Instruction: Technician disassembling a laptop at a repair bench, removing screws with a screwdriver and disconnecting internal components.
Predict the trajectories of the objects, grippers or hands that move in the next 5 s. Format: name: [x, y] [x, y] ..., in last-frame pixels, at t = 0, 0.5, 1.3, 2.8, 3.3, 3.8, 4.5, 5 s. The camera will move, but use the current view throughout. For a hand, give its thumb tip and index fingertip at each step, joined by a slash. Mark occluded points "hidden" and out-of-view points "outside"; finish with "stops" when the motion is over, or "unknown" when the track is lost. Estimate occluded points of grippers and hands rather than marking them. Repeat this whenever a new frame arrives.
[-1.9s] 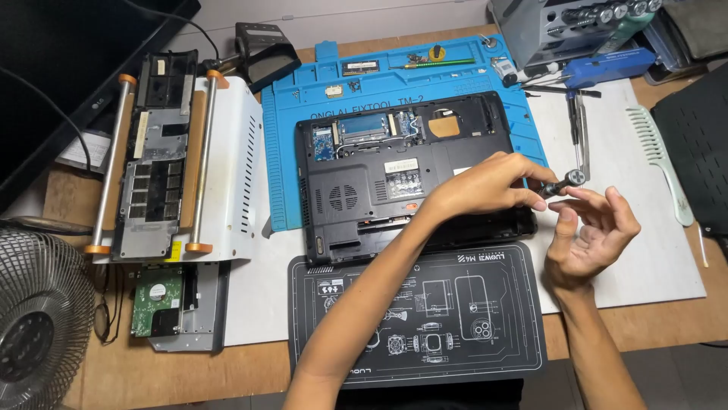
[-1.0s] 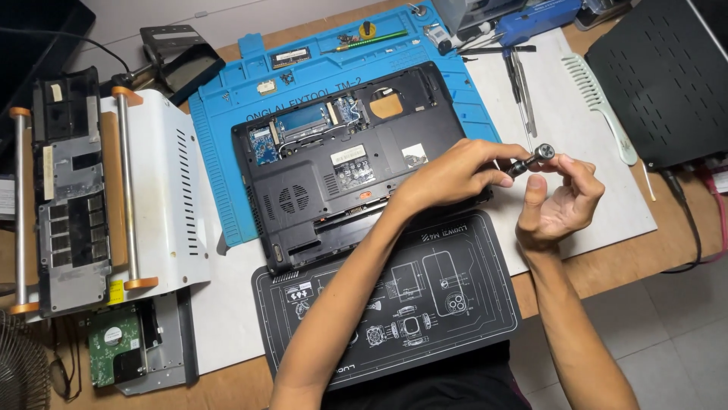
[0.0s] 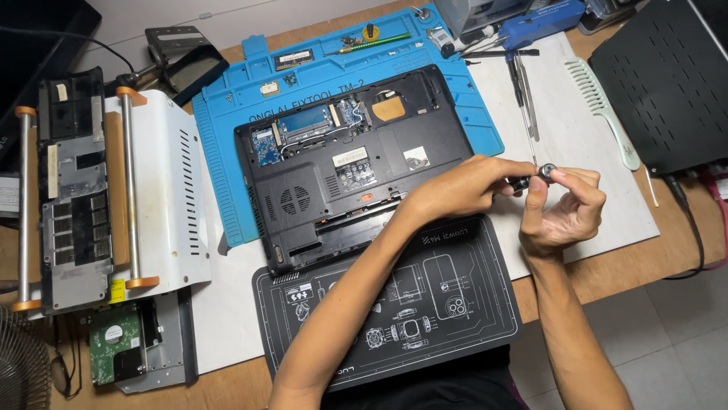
black precision screwdriver with silver cap: [531, 179] [530, 181] [527, 179] [521, 181] [520, 182] [523, 183] [523, 178] [516, 184]
left hand: [486, 190]/[545, 180] [501, 189]/[535, 192] [511, 192]/[526, 180] [518, 195]/[505, 181] [516, 193]/[503, 181] [532, 197]/[510, 182] [512, 193]/[500, 189] [513, 200]/[487, 187]
right hand: [540, 177]/[557, 176] [537, 179]/[555, 180] [537, 174]/[553, 179] [531, 179]/[548, 179] [525, 181]/[549, 181] [535, 176]/[555, 180] [521, 181]/[544, 178] [516, 182]/[541, 185]

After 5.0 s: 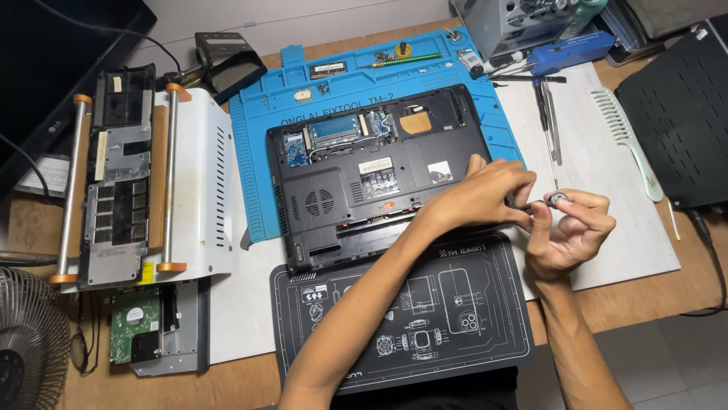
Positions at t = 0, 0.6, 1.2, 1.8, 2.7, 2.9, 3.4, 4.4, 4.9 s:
black precision screwdriver with silver cap: [540, 204] [536, 194] [551, 196] [552, 201] [545, 203] [543, 206] [542, 207] [557, 206] [530, 98]
left hand: [535, 220]/[510, 206] [522, 219]/[512, 204] [510, 218]/[507, 212] [501, 236]/[511, 208] [504, 232]/[511, 213] [503, 234]/[513, 212] [501, 237]/[512, 212] [517, 212]/[510, 215] [442, 118]/[443, 126]
right hand: [541, 202]/[566, 207] [527, 200]/[556, 185] [540, 203]/[581, 191] [542, 209]/[585, 197] [543, 212]/[572, 203] [535, 209]/[570, 206] [537, 208]/[572, 204] [553, 210]/[598, 207] [528, 104]/[567, 84]

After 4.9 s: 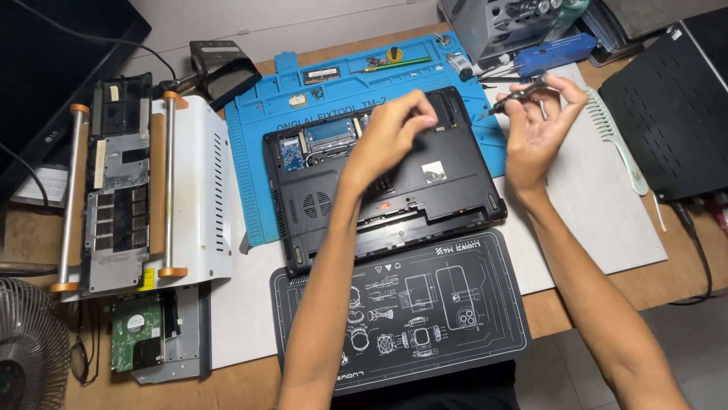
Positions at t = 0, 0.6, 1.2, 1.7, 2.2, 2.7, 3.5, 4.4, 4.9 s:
black precision screwdriver with silver cap: [515, 97] [481, 91] [492, 101] [491, 95] stops
left hand: [433, 118]/[434, 125] [280, 97]/[284, 86] [288, 103]/[292, 97] [287, 105]/[292, 101] [284, 107]/[288, 104] [262, 108]/[266, 96] [248, 108]/[260, 90] [244, 123]/[259, 94] [306, 110]/[316, 88]
right hand: [514, 102]/[549, 82] [476, 95]/[494, 74] [471, 103]/[503, 87] [482, 102]/[507, 81] [488, 100]/[516, 81] stops

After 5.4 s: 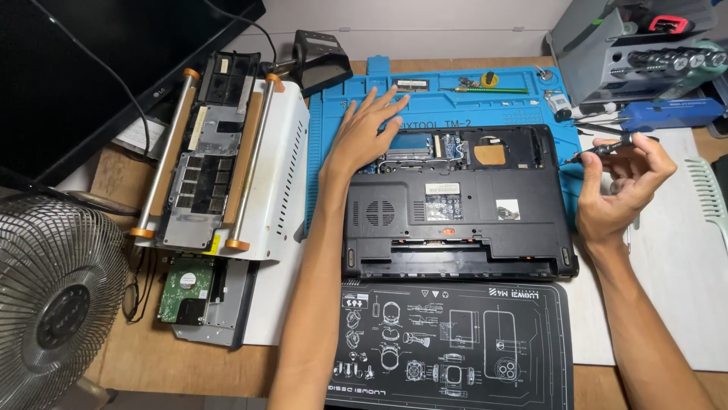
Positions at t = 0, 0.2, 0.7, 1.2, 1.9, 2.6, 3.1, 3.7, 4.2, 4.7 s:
left hand: [398, 120]/[407, 96] [392, 109]/[398, 94] [369, 100]/[380, 95] [363, 104]/[376, 101] [352, 108]/[367, 105] [352, 111]/[365, 108] [361, 122]/[373, 117] [358, 122]/[371, 117] stops

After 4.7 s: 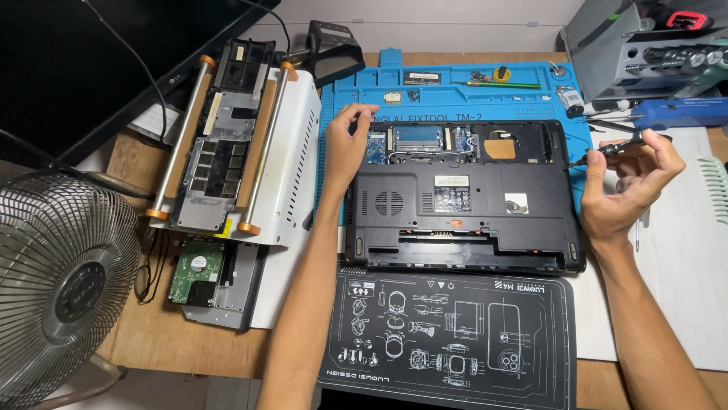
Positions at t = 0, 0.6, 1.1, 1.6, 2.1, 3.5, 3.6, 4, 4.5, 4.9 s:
black precision screwdriver with silver cap: [607, 150] [604, 150] [588, 148] [500, 172] [495, 176] [494, 169] [495, 170] [496, 170] [433, 199] [424, 210]
left hand: [367, 112]/[380, 108] [367, 111]/[381, 108] [368, 110]/[381, 108] [364, 109]/[379, 108] [365, 111]/[379, 109] [366, 112]/[379, 108] [366, 112]/[379, 108] [366, 112]/[380, 109] [367, 111]/[380, 109] [354, 96]/[377, 103]
right hand: [594, 149]/[644, 138] [593, 152]/[641, 135] [575, 152]/[630, 127] [487, 185]/[491, 167] [490, 194]/[489, 174] [483, 180]/[496, 177] [483, 179]/[495, 178] [485, 181]/[495, 179] [425, 212]/[443, 203] [428, 223]/[424, 208]

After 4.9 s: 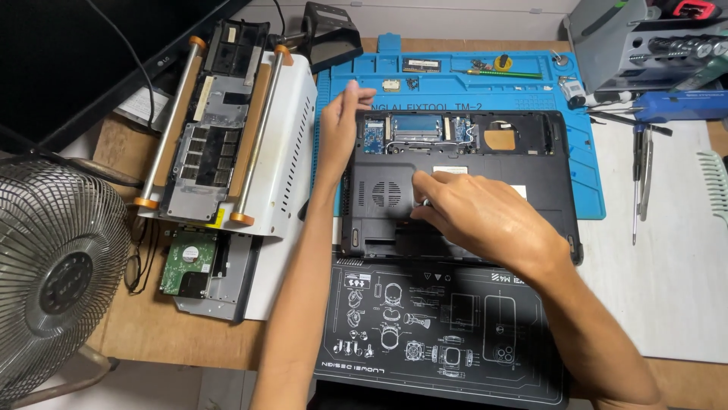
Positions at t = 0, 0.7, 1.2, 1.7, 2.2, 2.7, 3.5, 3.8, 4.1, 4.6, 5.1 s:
black precision screwdriver with silver cap: [424, 202] [419, 204] [416, 207] [390, 147] [378, 103] [375, 106] [367, 109] [366, 117] [352, 123] [352, 124] [348, 118]
left hand: [352, 82]/[376, 91] [326, 80]/[373, 90] [326, 81]/[372, 91] [323, 81]/[370, 90] [324, 80]/[371, 93] [325, 79]/[374, 91] [310, 82]/[371, 98] [311, 82]/[370, 94] [309, 81]/[370, 91] [310, 83]/[370, 91] [319, 78]/[370, 95]
right hand: [428, 214]/[423, 199] [423, 216]/[418, 200] [425, 222]/[418, 205] [391, 162]/[390, 150] [368, 123]/[379, 115] [369, 126]/[373, 113] [366, 118]/[376, 113] [363, 133]/[362, 117] [353, 134]/[357, 109] [359, 134]/[360, 100] [350, 135]/[350, 101]

